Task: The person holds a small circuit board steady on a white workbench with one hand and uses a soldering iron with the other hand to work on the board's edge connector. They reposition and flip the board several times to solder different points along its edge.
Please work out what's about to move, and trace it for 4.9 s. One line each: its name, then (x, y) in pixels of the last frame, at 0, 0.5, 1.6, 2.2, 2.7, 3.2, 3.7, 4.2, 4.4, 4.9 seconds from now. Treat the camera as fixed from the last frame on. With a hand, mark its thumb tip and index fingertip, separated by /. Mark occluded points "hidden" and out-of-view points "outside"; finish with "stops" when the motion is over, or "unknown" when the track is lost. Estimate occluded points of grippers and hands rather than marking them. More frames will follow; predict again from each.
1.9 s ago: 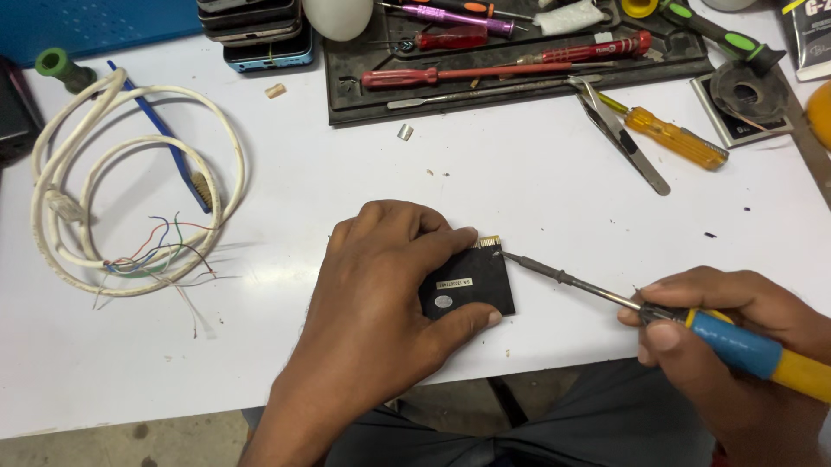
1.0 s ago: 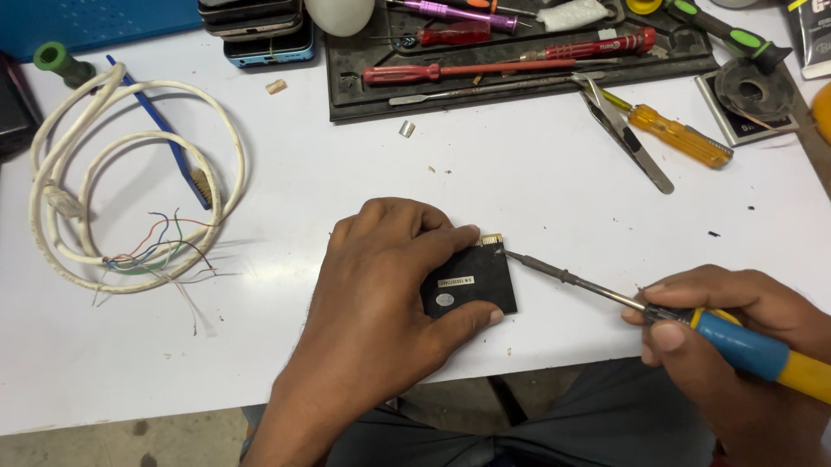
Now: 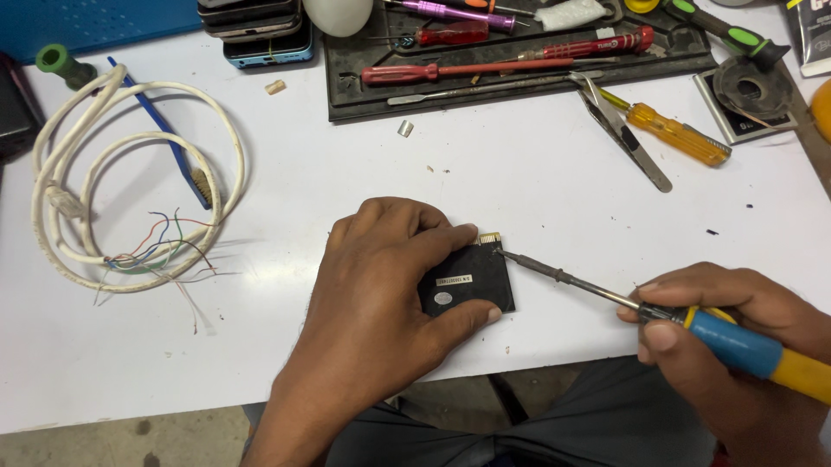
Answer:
black circuit board: (469, 276) (459, 278) (428, 276) (481, 272) (483, 274) (485, 273) (481, 268) (471, 189) (472, 196) (475, 197)
blue and yellow soldering iron: (686, 318) (673, 322) (646, 315) (646, 309) (628, 307) (633, 306) (627, 283) (628, 190) (649, 211) (676, 227)
left hand: (488, 323)/(465, 247) (476, 328)/(454, 251) (454, 324)/(436, 248) (495, 308)/(478, 241) (491, 308)/(473, 240) (501, 307)/(479, 243) (491, 307)/(473, 239) (479, 220)/(458, 164) (477, 229)/(461, 174) (479, 231)/(466, 174)
right hand: (644, 314)/(654, 292) (634, 321)/(642, 299) (631, 315)/(638, 299) (625, 309)/(634, 296) (612, 305)/(620, 293) (615, 305)/(624, 293) (609, 291)/(615, 271) (609, 198)/(614, 181) (635, 218)/(638, 199) (658, 222)/(662, 204)

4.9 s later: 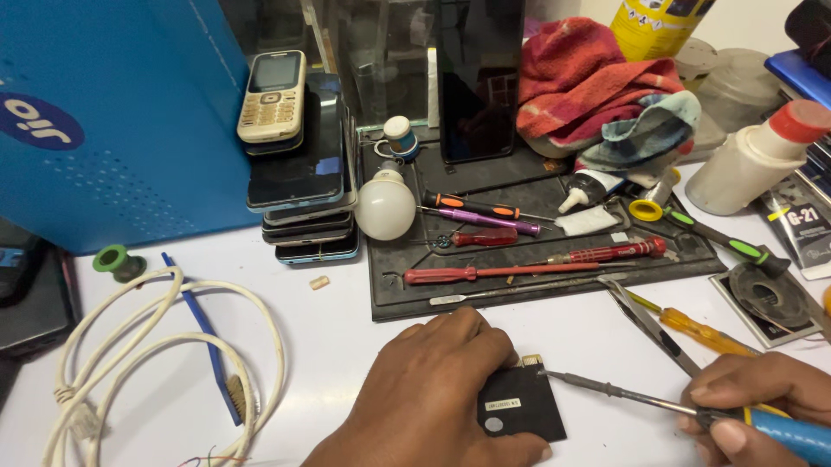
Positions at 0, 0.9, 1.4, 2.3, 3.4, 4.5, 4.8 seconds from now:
blue and yellow soldering iron: (743, 420) (738, 420) (737, 415) (740, 423) (744, 429) (749, 423) (739, 400)
right hand: (720, 413)/(716, 389) (716, 414)/(711, 387) (720, 417)/(712, 390) (711, 428)/(710, 398) (709, 426)/(713, 398) (718, 425)/(721, 395) (724, 405)/(722, 379)

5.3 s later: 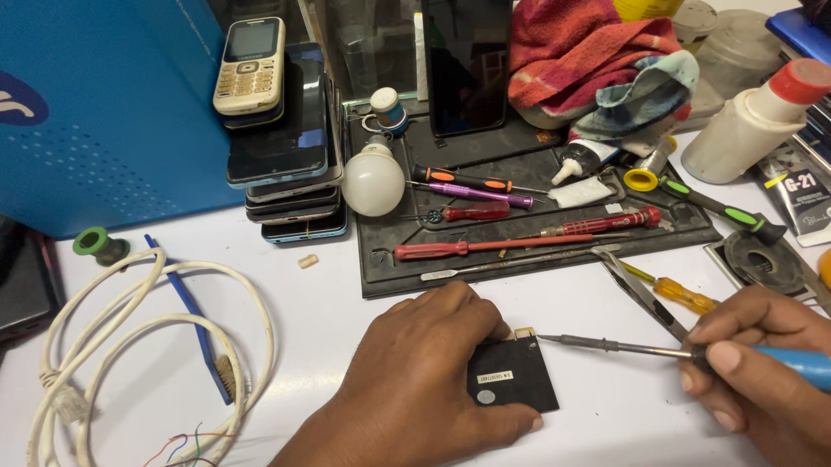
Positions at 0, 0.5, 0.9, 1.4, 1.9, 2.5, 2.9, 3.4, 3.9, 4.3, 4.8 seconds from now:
black circuit board: (509, 374) (509, 374) (508, 373) (508, 370) (508, 368) (506, 367) (505, 367) (501, 371) (489, 388) stops
blue and yellow soldering iron: (730, 355) (729, 371) (730, 376) (734, 408) (731, 385) (730, 380) (733, 405) (766, 366) (745, 379) (745, 378) (745, 363)
left hand: (523, 426)/(492, 346) (524, 426)/(489, 346) (522, 425)/(488, 347) (523, 423)/(489, 343) (523, 421)/(489, 344) (523, 423)/(486, 344) (523, 423)/(486, 345) (513, 427)/(488, 347) (493, 446)/(481, 363) (498, 444)/(483, 361) (499, 438)/(484, 360)
right hand: (725, 360)/(718, 343) (719, 374)/(716, 350) (715, 382)/(721, 362) (698, 398)/(707, 373) (717, 383)/(724, 370) (716, 377)/(724, 366) (699, 396)/(707, 373) (735, 379)/(728, 335) (733, 377)/(723, 361) (738, 376)/(724, 361) (732, 358)/(721, 354)

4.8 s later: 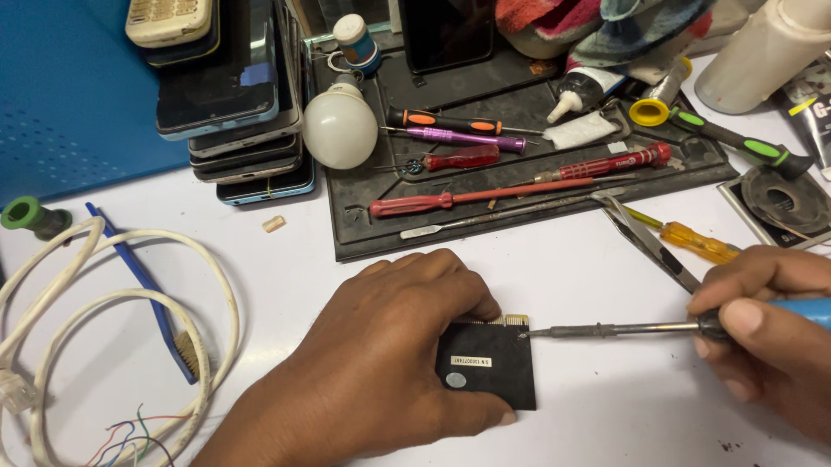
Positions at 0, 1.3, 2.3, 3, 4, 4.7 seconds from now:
black circuit board: (486, 361) (475, 356) (481, 356) (469, 358) (472, 356) (480, 357)
blue and yellow soldering iron: (747, 319) (732, 401) (732, 390) (726, 388) (725, 381) (756, 387)
left hand: (495, 420)/(478, 336) (485, 407)/(468, 319) (495, 410)/(475, 320) (469, 391)/(463, 321) (479, 404)/(463, 320) (485, 413)/(473, 326)
right hand: (735, 315)/(722, 311) (688, 397)/(707, 366) (698, 387)/(712, 360) (680, 387)/(705, 366) (690, 386)/(706, 362) (718, 383)/(730, 351)

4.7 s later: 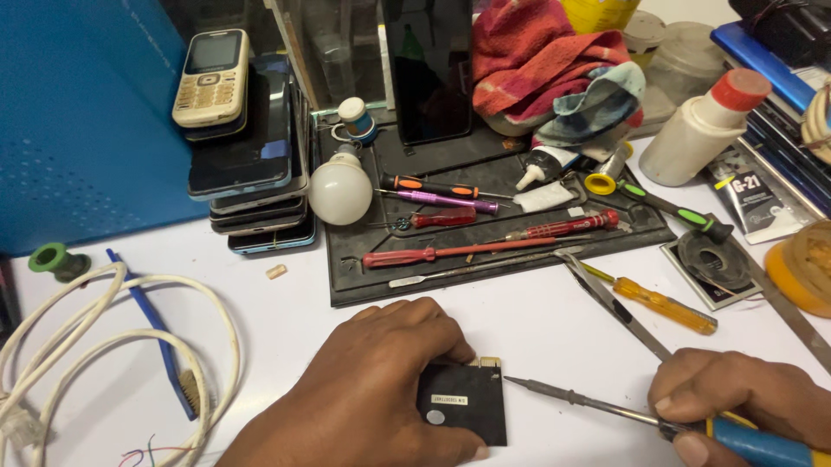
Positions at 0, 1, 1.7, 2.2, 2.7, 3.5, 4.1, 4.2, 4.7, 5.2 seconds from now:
blue and yellow soldering iron: (705, 431) (665, 462) (693, 465) (689, 436) (684, 403) (684, 304) (664, 309) (663, 307) (661, 305) (672, 321)
left hand: (464, 452)/(455, 371) (460, 447)/(447, 378) (465, 447)/(451, 370) (467, 446)/(451, 367) (467, 448)/(451, 369) (463, 460)/(457, 368) stops
right hand: (674, 428)/(681, 397) outside/(647, 443) (664, 458)/(664, 421) (659, 427)/(662, 397) (665, 409)/(665, 381) (653, 265)/(645, 287) (648, 285)/(644, 308) (647, 285)/(640, 308) (645, 282)/(633, 302) (652, 303)/(647, 311)

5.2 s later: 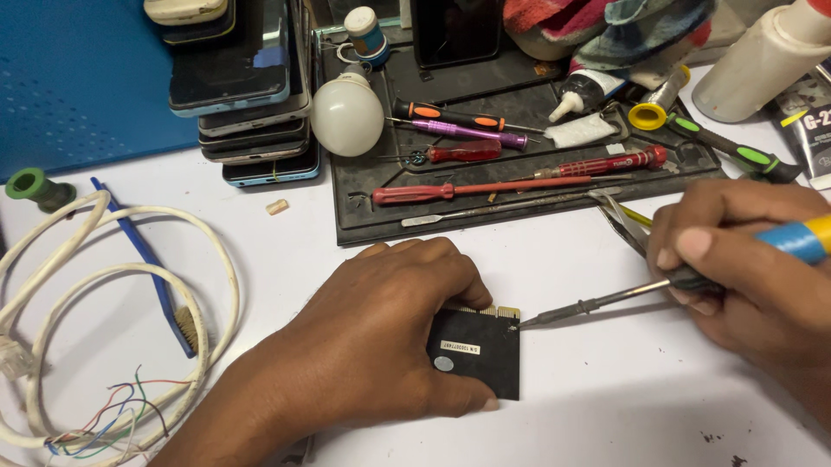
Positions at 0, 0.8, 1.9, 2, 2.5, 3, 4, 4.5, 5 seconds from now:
blue and yellow soldering iron: (717, 270) (734, 294) (730, 292) (731, 291) (727, 280) (726, 282) (727, 282) (736, 277) (725, 281)
right hand: (697, 250)/(688, 260) (700, 310)/(701, 290) (704, 296)/(699, 282) (707, 289)/(690, 280) (707, 273)/(695, 270) (710, 275)/(692, 271) (706, 274)/(695, 272) (713, 261)/(699, 265) (706, 269)/(686, 266)

